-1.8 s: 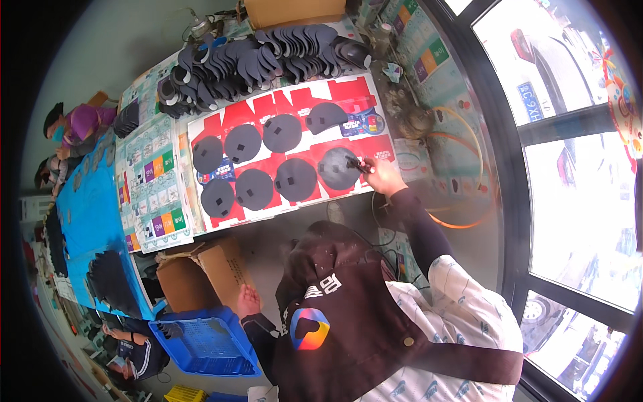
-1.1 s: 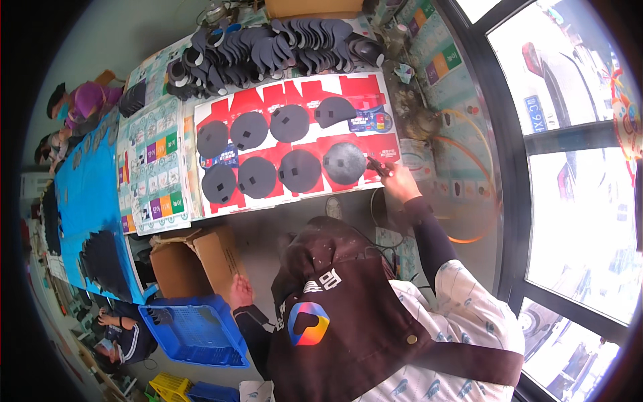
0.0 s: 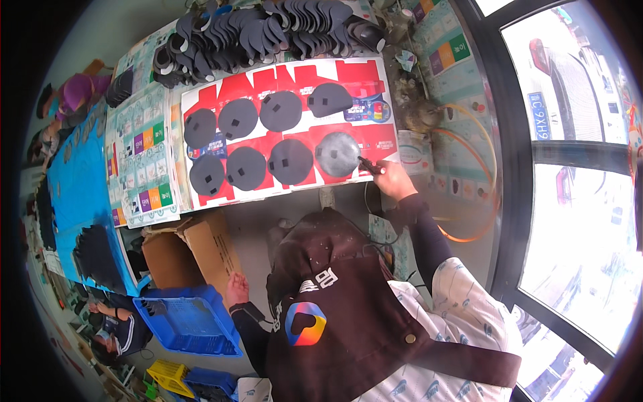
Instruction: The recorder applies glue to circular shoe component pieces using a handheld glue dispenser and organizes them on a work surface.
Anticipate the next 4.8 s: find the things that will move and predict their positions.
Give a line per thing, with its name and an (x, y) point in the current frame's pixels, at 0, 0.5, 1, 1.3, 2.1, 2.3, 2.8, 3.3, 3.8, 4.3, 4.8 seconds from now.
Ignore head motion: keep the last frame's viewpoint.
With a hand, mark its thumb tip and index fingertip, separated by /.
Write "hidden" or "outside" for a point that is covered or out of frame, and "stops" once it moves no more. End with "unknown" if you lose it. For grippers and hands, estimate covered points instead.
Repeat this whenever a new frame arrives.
glue spray gun with hoses: (370, 167) (321, 167) (294, 166) (299, 162) (319, 170) (302, 165) (311, 168) (303, 178) (252, 164) (247, 173) (253, 164)
left hand: (231, 275)/(233, 272) (211, 272)/(214, 266) (214, 292)/(216, 284) (212, 281)/(215, 273) (212, 274)/(215, 270) (216, 279)/(221, 272) (218, 281)/(220, 276) (215, 285)/(217, 278) (217, 297)/(218, 293) (219, 297)/(220, 296) (219, 292)/(221, 290)
right hand: (378, 169)/(375, 168) (327, 177)/(326, 171) (296, 169)/(298, 165) (304, 166)/(305, 161) (324, 173)/(327, 167) (306, 173)/(308, 169) (317, 167)/(318, 165) (311, 190)/(310, 186) (256, 173)/(260, 164) (253, 179)/(251, 168) (260, 166)/(259, 162)

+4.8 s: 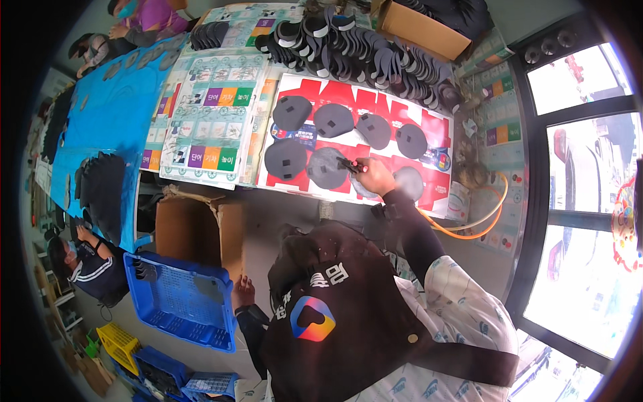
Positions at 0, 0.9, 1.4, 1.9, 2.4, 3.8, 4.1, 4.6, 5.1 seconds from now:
glue spray gun with hoses: (352, 166) (349, 172) (356, 175) (309, 147) (303, 145) (299, 160) (315, 147) (312, 144) (315, 109)
left hand: (238, 278)/(240, 276) (241, 280)/(244, 278) (240, 281)/(243, 280) (248, 298)/(250, 295) (253, 303)/(255, 299) (253, 298)/(254, 293) (253, 297)/(254, 292) (252, 290)/(254, 286) (228, 258)/(230, 257)
right hand: (360, 169)/(357, 166) (352, 178)/(351, 173) (362, 178)/(360, 175) (314, 153)/(311, 145) (309, 149)/(306, 144) (305, 161)/(301, 157) (324, 149)/(320, 145) (316, 155)/(314, 147) (319, 110)/(316, 107)

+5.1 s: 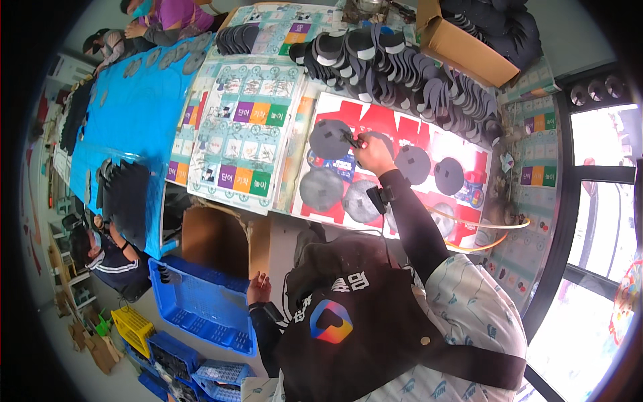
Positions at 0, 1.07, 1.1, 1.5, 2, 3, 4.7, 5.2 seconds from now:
glue spray gun with hoses: (355, 142) (356, 130) (357, 131) (359, 141) (348, 147) (391, 154) (383, 159) (401, 164)
left hand: (256, 274)/(258, 273) (243, 258)/(246, 258) (243, 258)/(245, 258) (247, 259)/(250, 258) (246, 263)/(249, 262) (248, 257)/(254, 253) (253, 264)/(258, 260) (255, 256)/(259, 251)
right hand: (360, 144)/(355, 138) (360, 137)/(358, 133) (362, 137)/(360, 133) (360, 151)/(358, 144) (353, 152)/(355, 146) (396, 161)/(397, 153) (385, 168)/(385, 163) (403, 166)/(402, 164)

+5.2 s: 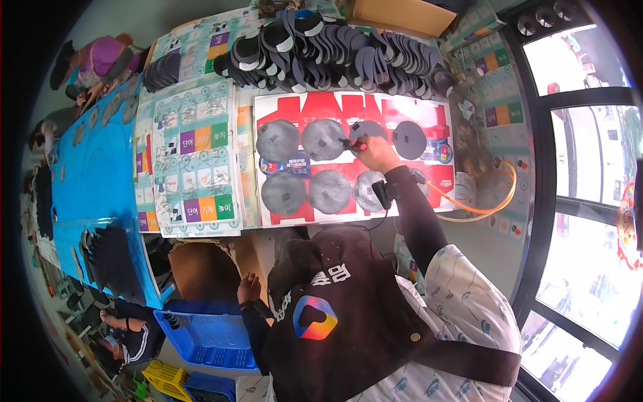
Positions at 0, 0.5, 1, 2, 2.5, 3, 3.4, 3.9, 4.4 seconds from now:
glue spray gun with hoses: (355, 146) (357, 140) (392, 144) (400, 138) (391, 147) (402, 148) (406, 144) (437, 146) (424, 144)
left hand: (247, 276)/(249, 269) (248, 270)/(248, 267) (249, 271)/(250, 267) (260, 271)/(256, 267) (262, 277)/(262, 273) (263, 282)/(265, 279) (261, 275)/(264, 273) (268, 274)/(269, 269) (286, 278)/(283, 274)
right hand: (357, 148)/(356, 146) (357, 159)/(355, 154) (392, 146)/(389, 143) (408, 144)/(405, 142) (390, 155)/(390, 153) (406, 153)/(403, 151) (414, 150)/(409, 147) (438, 154)/(436, 149) (428, 148)/(427, 144)

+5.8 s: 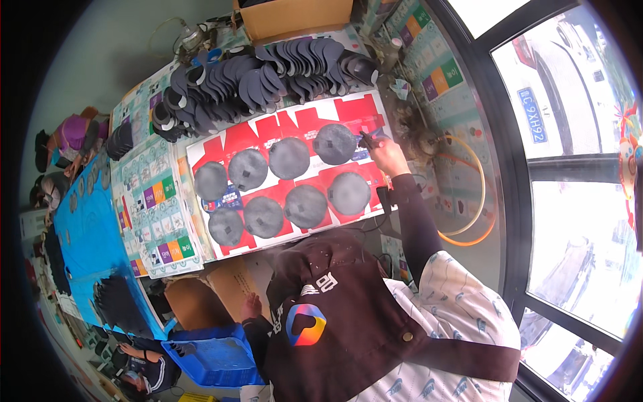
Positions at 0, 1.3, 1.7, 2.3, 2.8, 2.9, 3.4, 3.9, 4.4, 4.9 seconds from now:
glue spray gun with hoses: (370, 142) (361, 154) (363, 162) (391, 163) (385, 178) stops
round dark fabric piece: (226, 226) (226, 226) (226, 226) (226, 226) (226, 226) (226, 226) (226, 226) (225, 224) (222, 223) (152, 207)
round dark fabric piece: (263, 217) (263, 217) (263, 217) (263, 217) (263, 217) (263, 217) (263, 217) (262, 217) (259, 216) (208, 213)
left hand: (256, 296)/(257, 292) (262, 300)/(254, 291) (256, 299)/(255, 291) (211, 241)/(208, 238) (219, 226)/(214, 219) (217, 226)/(213, 221) (216, 222)/(216, 223) (221, 222)/(219, 224) (219, 223)/(218, 224) (158, 212)/(158, 211)
right hand: (374, 145)/(373, 144) (369, 152)/(367, 149) (367, 161)/(369, 161) (387, 177)/(388, 160) (290, 206)/(289, 199) (286, 203)/(285, 197) (270, 195)/(270, 195) (267, 197)/(270, 195) (265, 197)/(265, 194) (221, 205)/(225, 200)

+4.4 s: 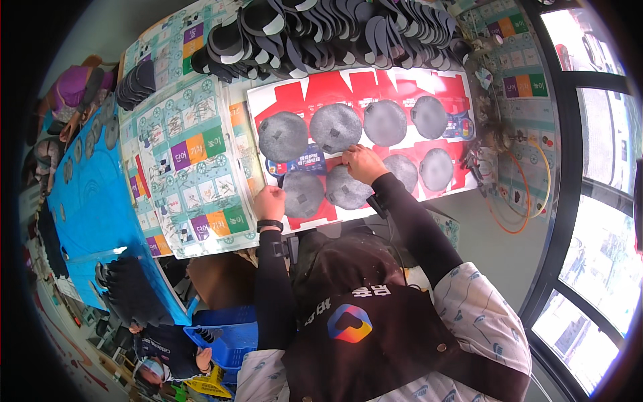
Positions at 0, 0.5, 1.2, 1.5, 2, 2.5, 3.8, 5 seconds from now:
round dark fabric piece: (302, 194) (211, 173) (157, 133) stops
round dark fabric piece: (348, 187) (315, 186) (199, 111) (194, 112) (201, 111) stops
round dark fabric piece: (283, 137) (283, 137) (283, 137) (283, 137) (283, 137) (283, 137) (283, 144) (164, 172)
round dark fabric piece: (336, 128) (336, 128) (336, 128) (336, 128) (336, 128) (336, 128) (333, 133) (202, 156)
left hand: (280, 191)/(277, 191) (200, 178)/(197, 177) (152, 149)/(149, 148) (140, 152)/(140, 148) (167, 156)/(162, 153) (272, 128)/(269, 117) (262, 140)/(256, 136) (155, 183)/(151, 179)
right hand: (350, 164)/(349, 161) (324, 175)/(328, 168) (223, 106)/(219, 97) (212, 109)/(213, 101) (262, 141)/(265, 135) (357, 118)/(356, 118) (337, 117)/(342, 116) (221, 156)/(218, 147)

